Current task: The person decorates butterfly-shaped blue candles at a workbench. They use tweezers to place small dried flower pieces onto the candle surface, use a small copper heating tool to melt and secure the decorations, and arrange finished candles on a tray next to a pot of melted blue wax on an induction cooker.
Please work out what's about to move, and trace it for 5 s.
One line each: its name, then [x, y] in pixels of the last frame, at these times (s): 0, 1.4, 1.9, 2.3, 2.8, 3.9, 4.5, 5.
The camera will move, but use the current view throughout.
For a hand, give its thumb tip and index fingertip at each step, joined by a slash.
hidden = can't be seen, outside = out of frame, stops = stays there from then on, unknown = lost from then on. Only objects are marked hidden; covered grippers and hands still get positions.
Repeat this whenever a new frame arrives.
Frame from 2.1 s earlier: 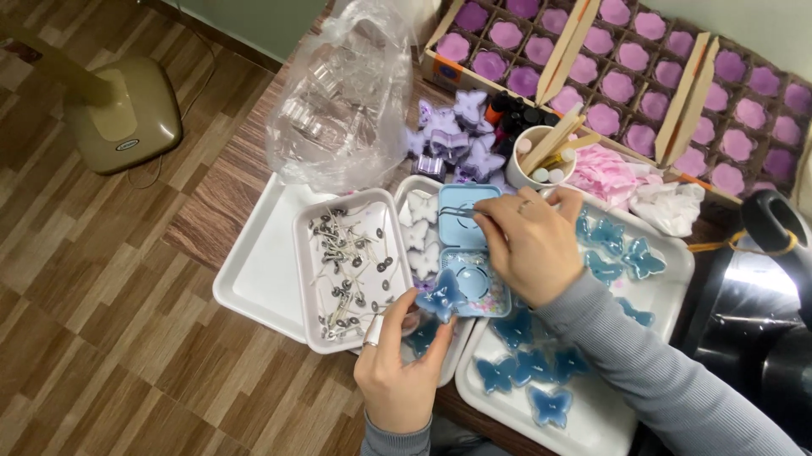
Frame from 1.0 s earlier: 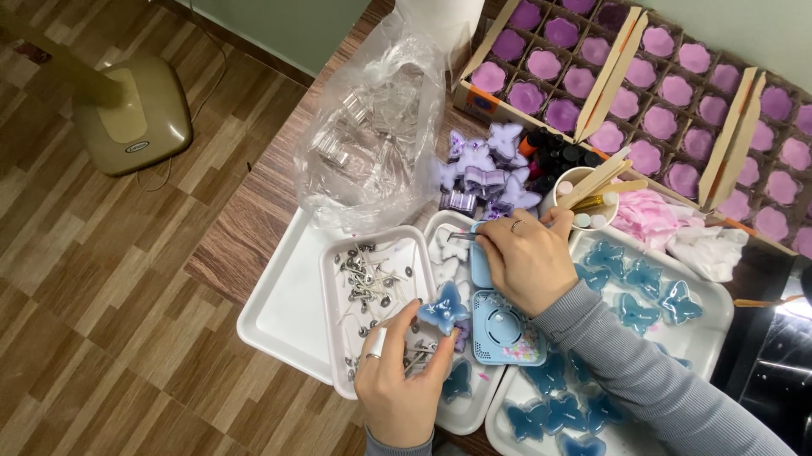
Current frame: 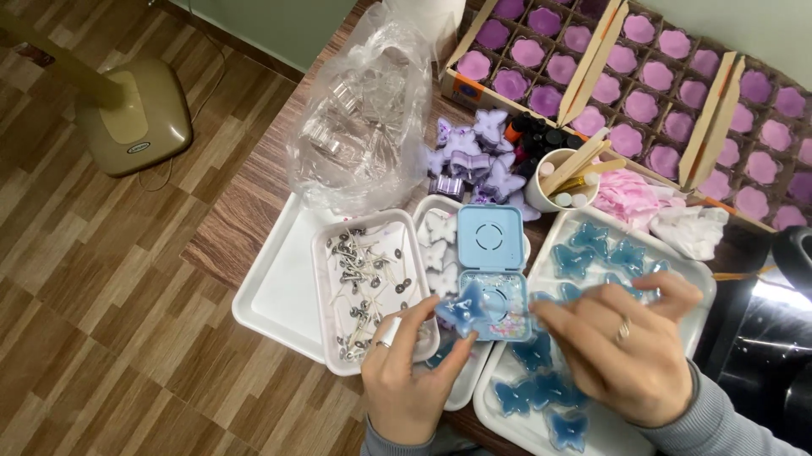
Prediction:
blue butterfly candle: [467, 310] [495, 350] [496, 350] [494, 350] [497, 350] [505, 357] [517, 368] [536, 379]
metal tweezers: [528, 313] [529, 358] [527, 366] [530, 362] [540, 362] [547, 369] [560, 382] [604, 402]
left hand: [466, 334]/[433, 299] [496, 377]/[465, 332] [496, 377]/[464, 334] [497, 379]/[463, 335] [499, 380]/[465, 335] [506, 383]/[473, 340] [516, 393]/[486, 349] [528, 401]/[504, 360]
right hand: [556, 319]/[542, 304] [590, 371]/[559, 348] [585, 385]/[556, 353] [585, 376]/[557, 351] [596, 370]/[572, 353] [609, 384]/[582, 362] [618, 401]/[595, 376] [649, 419]/[642, 398]

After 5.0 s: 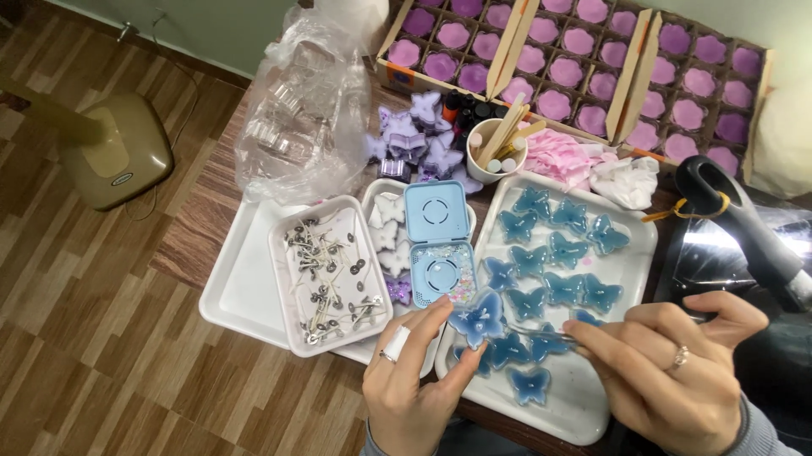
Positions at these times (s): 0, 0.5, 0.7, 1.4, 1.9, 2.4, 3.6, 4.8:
blue butterfly candle: [478, 319] [491, 328] [490, 326] [493, 317] [542, 334] [534, 341] [604, 364] [663, 398]
metal tweezers: [546, 334] [538, 339] [532, 344] [597, 362] [589, 380] [585, 381] hidden [610, 356]
left hand: [477, 342]/[444, 303] [488, 350]/[457, 308] [487, 349]/[456, 308] [487, 340]/[465, 297] [534, 358]/[518, 313] [532, 366]/[510, 323] [592, 391]/[579, 343] [628, 375]/[612, 322]
right hand: [588, 345]/[576, 323] [582, 348]/[565, 328] [575, 352]/[556, 333] [616, 368]/[605, 352] [599, 388]/[588, 368] [594, 388]/[582, 366] [644, 400]/[648, 356] [649, 412]/[661, 367]

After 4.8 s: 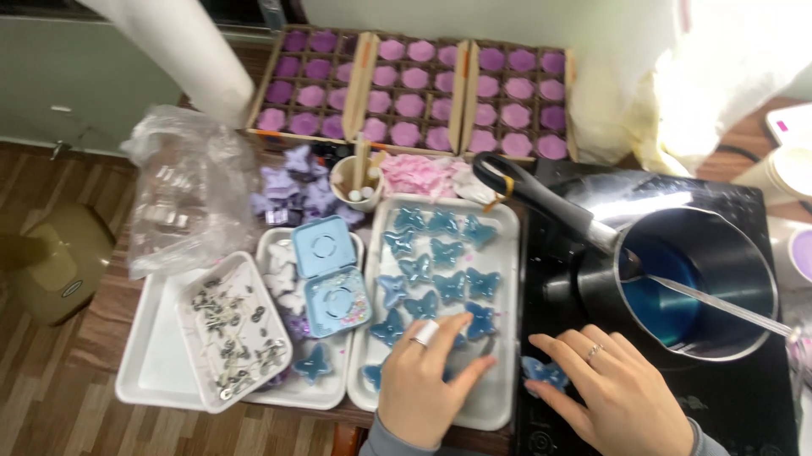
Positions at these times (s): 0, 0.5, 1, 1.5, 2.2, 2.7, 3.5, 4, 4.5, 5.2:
small tube of copper-colored flakes: hidden hidden hidden hidden [363, 189] [368, 201] [381, 228] [448, 295] [528, 376] [571, 423]
small white tube cap: [336, 177] [336, 177] [336, 177] [336, 177] [336, 177] [351, 191] [381, 221] [466, 289] [570, 373] hidden
left hand: [491, 359]/[464, 315] [395, 287]/[367, 252] [382, 243]/[372, 206] [369, 243]/[362, 200] [366, 237]/[361, 208] [367, 240]/[356, 211] [386, 245]/[381, 226] [456, 323]/[461, 316] [529, 388]/[528, 374] [588, 444]/[587, 413]
right hand: [534, 389]/[539, 345] [417, 264]/[416, 245] [398, 204]/[390, 194] [410, 200]/[403, 193] [393, 184]/[387, 173] [361, 195]/[361, 182] [384, 231]/[379, 207] [452, 322]/[443, 289] [564, 374]/[565, 352] [573, 447]/[576, 409]

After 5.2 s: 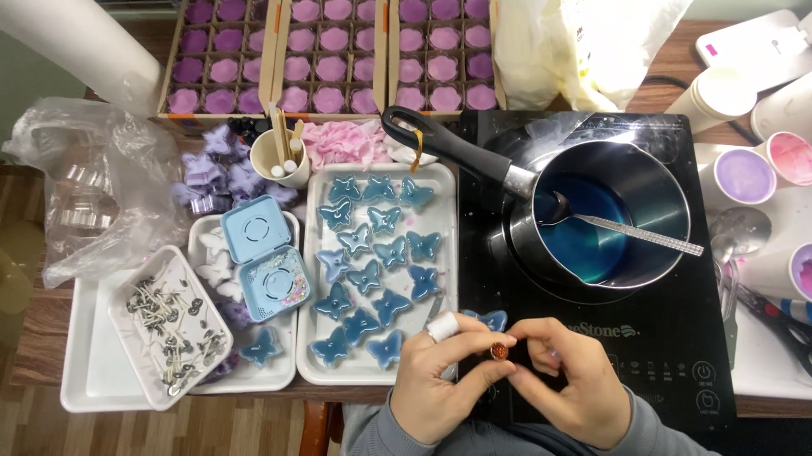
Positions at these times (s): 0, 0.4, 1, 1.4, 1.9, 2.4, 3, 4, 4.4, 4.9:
small tube of copper-colored flakes: [500, 351] [503, 362] [539, 333] [529, 339] [527, 340] [516, 333] stops
left hand: [510, 366]/[507, 338] [526, 383]/[514, 350] [480, 352]/[461, 295] [478, 340]/[461, 300] [478, 336]/[459, 297] [477, 333]/[458, 296] stops
right hand: [511, 373]/[511, 338] [511, 382]/[507, 351] [550, 351]/[542, 333] [538, 356]/[542, 321] [536, 356]/[532, 329] [532, 353]/[528, 325] [532, 352]/[523, 320] [540, 355]/[526, 323] [544, 354]/[531, 326] [545, 352]/[536, 328]

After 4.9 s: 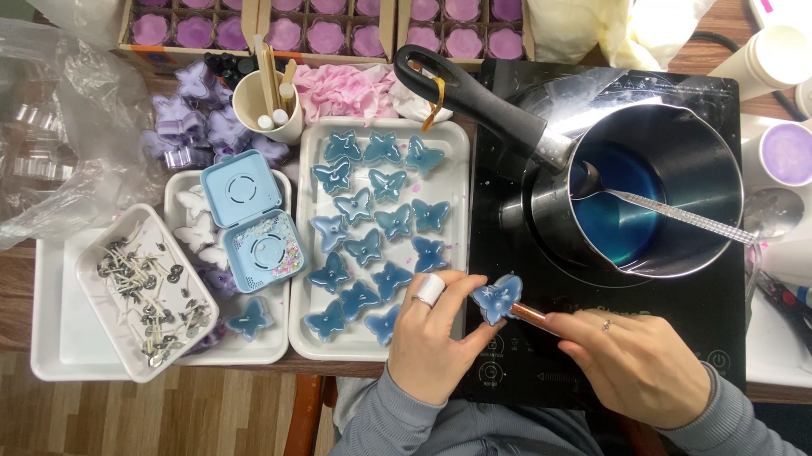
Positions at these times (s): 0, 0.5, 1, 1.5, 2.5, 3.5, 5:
right hand: [564, 344]/[556, 318] [556, 342]/[545, 309] [563, 343]/[540, 308] [567, 343]/[560, 306] [558, 348]/[552, 321] [571, 340]/[567, 307] [551, 345]/[542, 317]

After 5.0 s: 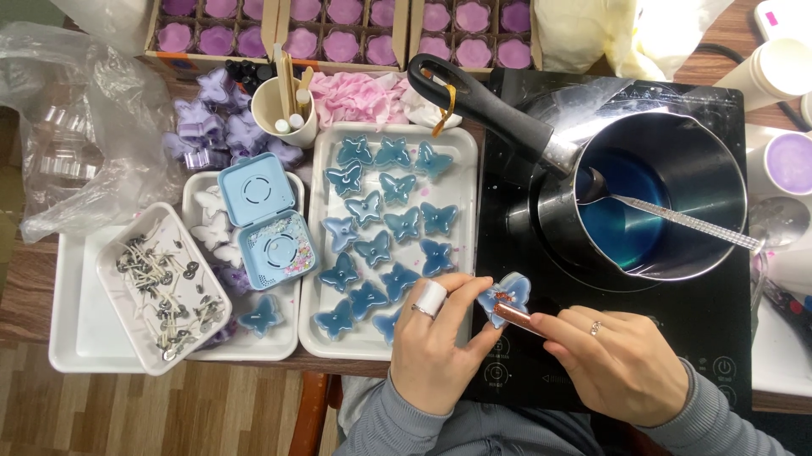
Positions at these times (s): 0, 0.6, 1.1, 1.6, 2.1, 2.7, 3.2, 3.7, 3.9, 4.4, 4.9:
small tube of copper-colored flakes: [524, 322] [528, 322] [560, 329] [598, 322] [552, 329] [499, 296] [512, 313] [523, 330] [523, 333] [490, 320] [373, 218]
small white tube cap: hidden hidden hidden hidden hidden hidden [613, 301] [553, 332] [551, 335] [510, 320] hidden
left hand: [496, 318]/[482, 276] [490, 317]/[476, 275] [497, 319]/[479, 277] [505, 329]/[489, 279] [559, 362]/[549, 310] [508, 316]/[501, 288] [511, 331]/[513, 304] [514, 341]/[515, 312] [513, 343]/[518, 317] [489, 332]/[485, 307] [411, 283]/[335, 225]
right hand: [549, 341]/[540, 313] [554, 347]/[547, 311] [581, 349]/[577, 310] [609, 336]/[578, 324] [560, 348]/[532, 330] [571, 324]/[551, 310] [593, 312]/[591, 272] [542, 351]/[523, 265] [538, 350]/[509, 263] [509, 349]/[494, 299] [378, 221]/[367, 197]

